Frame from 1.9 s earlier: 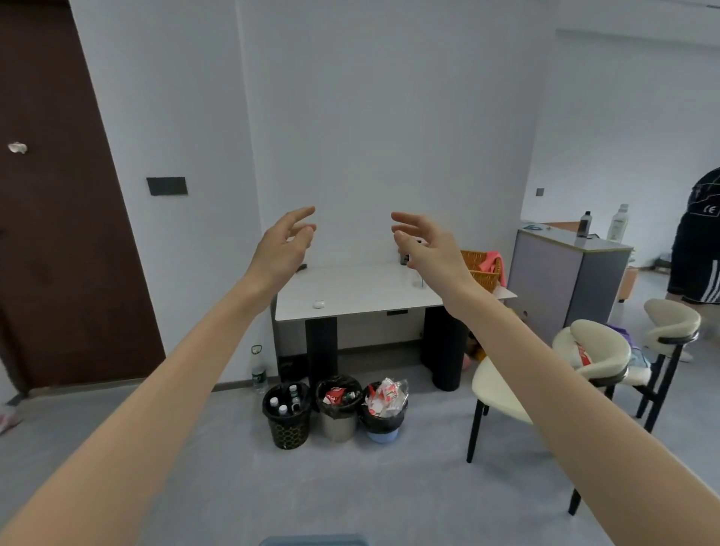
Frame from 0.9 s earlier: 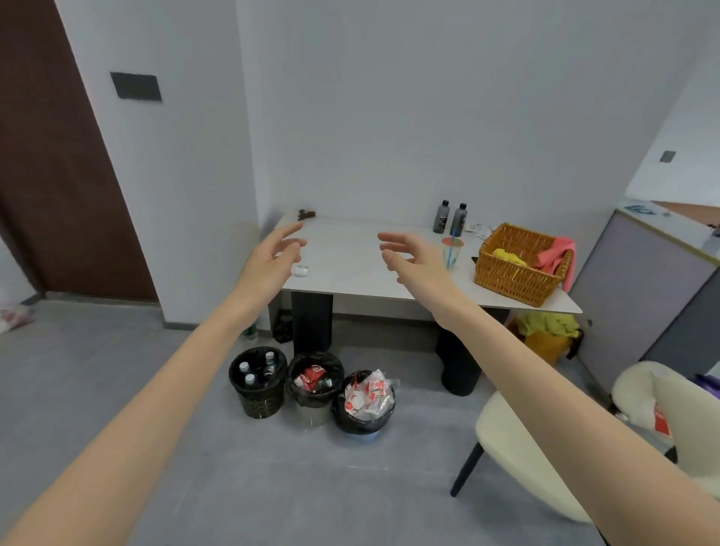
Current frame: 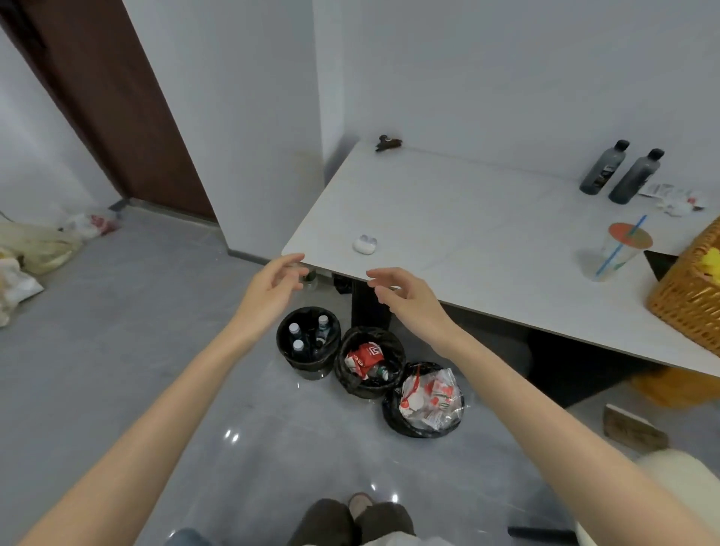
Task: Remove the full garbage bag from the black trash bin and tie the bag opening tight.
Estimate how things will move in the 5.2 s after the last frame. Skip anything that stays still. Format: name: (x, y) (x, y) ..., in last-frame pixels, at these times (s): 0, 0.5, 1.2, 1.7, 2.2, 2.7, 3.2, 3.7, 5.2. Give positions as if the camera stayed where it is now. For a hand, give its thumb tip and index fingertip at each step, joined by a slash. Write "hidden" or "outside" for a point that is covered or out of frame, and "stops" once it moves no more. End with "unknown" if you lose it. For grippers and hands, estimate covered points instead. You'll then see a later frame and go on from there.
black trash bin with gold rim: (311, 346) (311, 346) (311, 346) (312, 339) (302, 357) (281, 400) (264, 410) stops
black garbage bag of bottles: (308, 337) (308, 337) (308, 337) (307, 337) (303, 354) (292, 390) (289, 396) (287, 397) (299, 394)
left hand: (293, 269)/(305, 253) (254, 267)/(265, 260) (270, 323)/(278, 318) (282, 346)/(287, 341) (271, 364)/(276, 357) (253, 406)/(256, 397) (254, 414)/(261, 406) (259, 416)/(261, 413) (269, 370)/(268, 380)
right hand: (379, 288)/(366, 275) (307, 280)/(302, 277) (300, 345)/(300, 340) (304, 368)/(303, 361) (298, 391)/(297, 379) (290, 429)/(288, 418) (311, 429)/(319, 423) (302, 431)/(303, 433) (322, 380)/(334, 379)

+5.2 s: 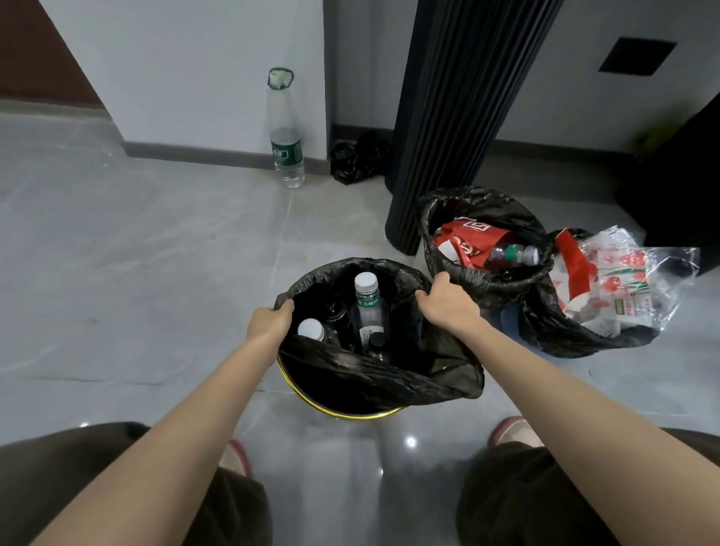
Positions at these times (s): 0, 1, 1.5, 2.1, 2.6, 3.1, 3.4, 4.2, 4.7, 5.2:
black trash bin with gold rim: (347, 381) (347, 381) (347, 381) (347, 381) (347, 381) (354, 363) (355, 351) (347, 316) (341, 249) (341, 249)
black garbage bag of bottles: (371, 332) (375, 355) (362, 366) (353, 367) (350, 360) (350, 345) (349, 350) (418, 240) (481, 335) (403, 371)
left hand: (291, 299)/(293, 322) (272, 307)/(285, 314) (293, 331)/(296, 337) (305, 366)/(326, 365) (318, 374)/(337, 374) (291, 321)/(292, 346) (302, 380)/(304, 388) (310, 318)/(315, 315) (319, 276)/(320, 275) (380, 404)/(385, 291)
right hand: (419, 290)/(438, 285) (425, 329)/(444, 302) (378, 346)/(375, 342) (378, 407)/(373, 400) (356, 374)/(337, 333) (384, 334)/(366, 326) (384, 337)/(359, 327) (540, 180)/(560, 128) (527, 239)/(525, 211) (435, 340)/(410, 321)

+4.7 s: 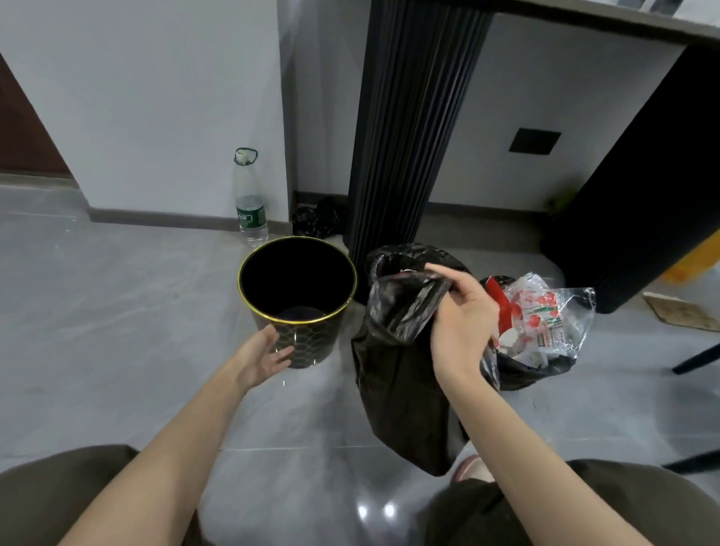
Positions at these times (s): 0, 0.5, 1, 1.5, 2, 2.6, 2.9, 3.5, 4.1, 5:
black garbage bag of bottles: (411, 366) (350, 406) (321, 474) (319, 472) (324, 493) (342, 475) (333, 492) (330, 477) (313, 488) (307, 493)
left hand: (278, 327)/(279, 326) (329, 436)/(332, 334) (271, 399)/(287, 397) (283, 433)/(288, 368) (294, 438)/(340, 389) (295, 405)/(306, 406) (297, 423)/(311, 420) (237, 435)/(256, 405) (239, 407)/(257, 408) (247, 394)/(267, 396)
right hand: (435, 286)/(429, 264) (377, 375)/(354, 360) (349, 415)/(340, 410) (343, 443)/(354, 434) (340, 488)/(364, 449) (397, 434)/(392, 416) (310, 494)/(337, 403) (392, 430)/(368, 428) (279, 499)/(328, 392) (239, 465)/(265, 450)

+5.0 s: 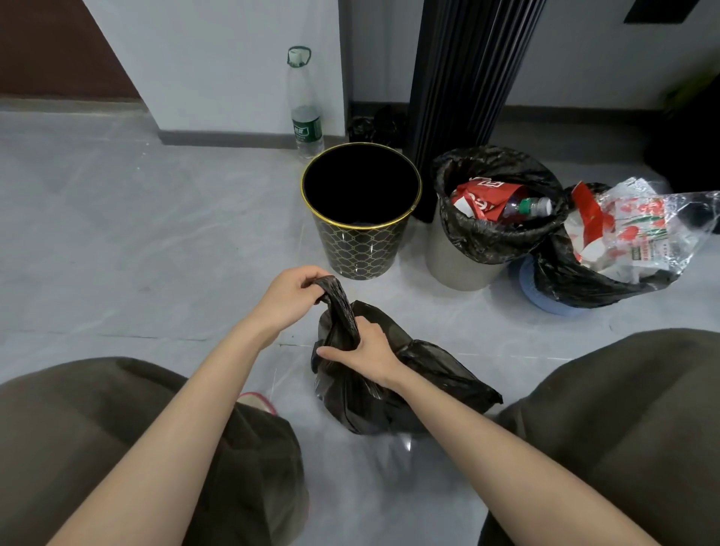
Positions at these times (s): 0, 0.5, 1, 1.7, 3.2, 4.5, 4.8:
black garbage bag of bottles: (377, 374) (385, 381) (385, 385) (389, 386) (382, 372) stops
left hand: (319, 284)/(339, 286) (323, 277)/(331, 276) (345, 292)/(365, 308) (372, 297)/(385, 311) (434, 356)/(418, 355) (432, 360)/(422, 345) (433, 359)/(427, 351)
right hand: (315, 346)/(337, 339) (346, 323)/(360, 343) (340, 342)/(351, 349) (448, 370)/(452, 368) (439, 331)/(455, 351) (464, 344)/(453, 342) (448, 351)/(448, 363)

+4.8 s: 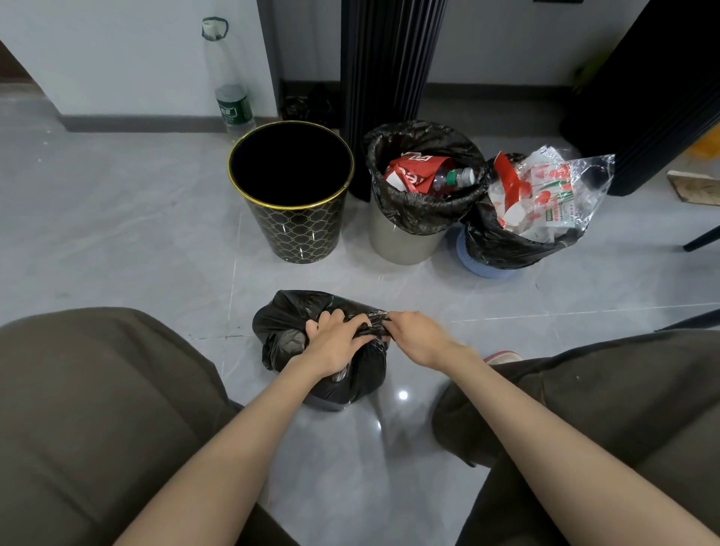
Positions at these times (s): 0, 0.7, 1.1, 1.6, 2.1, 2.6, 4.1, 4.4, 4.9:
black garbage bag of bottles: (322, 348) (321, 348) (322, 347) (322, 346) (320, 348) (333, 359) (341, 359) (341, 359) (334, 360)
left hand: (374, 330)/(369, 323) (368, 325)/(368, 326) (370, 325)/(368, 328) (367, 324)/(366, 325) (368, 324)/(364, 318) (296, 299)/(304, 293) (294, 299)/(293, 291) (288, 272)/(302, 270) (268, 314)/(304, 274)
right hand: (387, 320)/(388, 332) (381, 318)/(375, 330) (379, 313)/(384, 334) (375, 300)/(370, 306) (375, 299)/(377, 325) (352, 313)/(344, 328) (298, 327)/(300, 335) (313, 318)/(321, 346) (307, 327)/(304, 344)

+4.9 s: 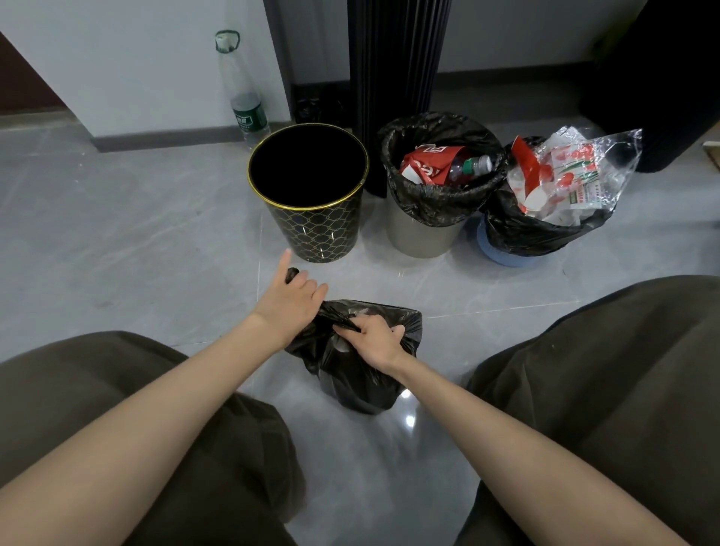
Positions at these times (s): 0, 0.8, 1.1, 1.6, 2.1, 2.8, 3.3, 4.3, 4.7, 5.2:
black garbage bag of bottles: (360, 353) (359, 354) (355, 354) (353, 356) (357, 357) (359, 359) (360, 358) (370, 358) stops
left hand: (294, 312)/(327, 272) (324, 308)/(322, 315) (317, 317)/(314, 327) (308, 314)/(308, 311) (333, 305)/(320, 314) (339, 296)/(335, 314) (339, 295)/(330, 312) (364, 298)/(374, 302) (376, 303)/(379, 305) (371, 305)/(373, 308)
right hand: (332, 322)/(330, 339) (333, 328)/(335, 292) (327, 340)/(315, 324) (324, 333)/(322, 328) (331, 330)/(332, 347) (339, 328)/(344, 342) (342, 325)/(348, 342) (421, 299)/(409, 304) (400, 306)/(392, 318) (378, 318)/(375, 331)

